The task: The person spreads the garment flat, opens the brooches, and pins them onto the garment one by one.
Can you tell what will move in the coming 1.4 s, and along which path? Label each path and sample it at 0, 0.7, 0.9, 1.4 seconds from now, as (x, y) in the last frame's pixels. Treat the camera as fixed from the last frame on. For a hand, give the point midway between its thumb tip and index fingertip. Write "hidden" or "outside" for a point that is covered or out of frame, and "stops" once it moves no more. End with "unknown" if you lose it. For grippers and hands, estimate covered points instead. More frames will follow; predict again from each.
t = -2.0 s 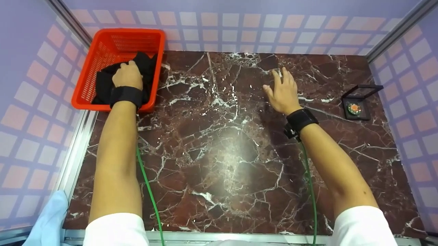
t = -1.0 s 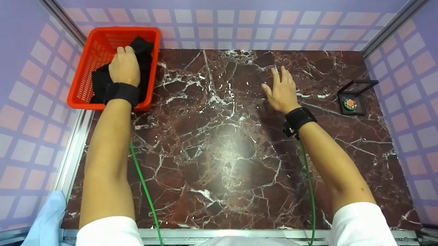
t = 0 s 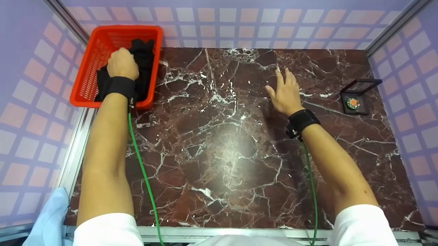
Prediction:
black button-up shirt: (142, 68) (148, 54) (159, 52) (162, 50)
red plastic basket: (118, 66) (118, 66) (123, 68) (136, 72)
left hand: (129, 53) (145, 38) (155, 34) (153, 24)

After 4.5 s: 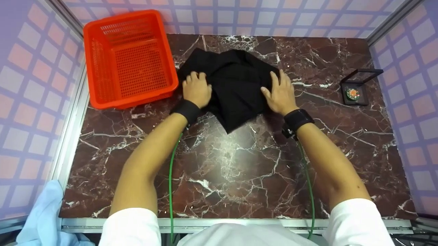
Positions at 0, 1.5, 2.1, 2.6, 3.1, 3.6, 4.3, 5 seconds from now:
black button-up shirt: hidden (234, 87) (245, 86) (249, 88) (247, 92) (248, 92) (250, 96) (247, 93)

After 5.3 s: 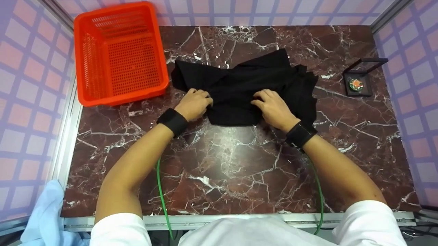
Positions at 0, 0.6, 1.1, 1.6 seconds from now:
black button-up shirt: (245, 87) (254, 94) (242, 92) (239, 86)
left hand: (207, 104) (212, 96) (209, 70) (203, 60)
right hand: (253, 101) (259, 113) (268, 80) (274, 55)

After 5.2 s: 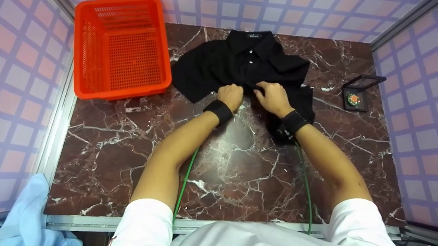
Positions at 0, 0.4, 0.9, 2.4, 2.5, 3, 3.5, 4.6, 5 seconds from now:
black button-up shirt: (249, 72) (249, 72) (246, 75) (243, 81) stops
left hand: (236, 90) (238, 89) (234, 95) (226, 109) (226, 109) (224, 109) (219, 111) (225, 122) (238, 117)
right hand: (253, 85) (253, 80) (255, 79) (256, 76) stops

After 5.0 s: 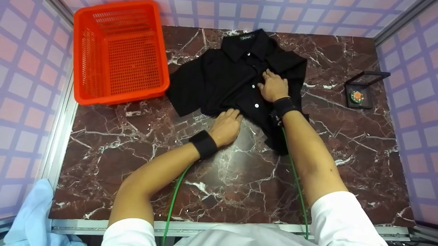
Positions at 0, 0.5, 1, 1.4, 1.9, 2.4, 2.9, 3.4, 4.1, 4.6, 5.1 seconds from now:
black button-up shirt: (244, 82) (246, 80) (247, 78) (245, 80) (245, 83) (245, 85) (245, 88) (245, 90) stops
left hand: (238, 118) (241, 102) (244, 94) (238, 102) (233, 113) (230, 120) (227, 129) (225, 138) (227, 144) (210, 91) (208, 82)

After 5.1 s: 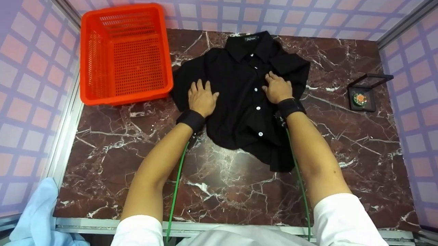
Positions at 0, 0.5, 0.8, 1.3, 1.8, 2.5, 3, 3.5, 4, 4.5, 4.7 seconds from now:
right hand: (262, 78) (262, 78) (262, 78) (272, 72) (293, 68) (311, 67) (307, 66) (296, 68) (312, 73) (331, 80) (335, 82)

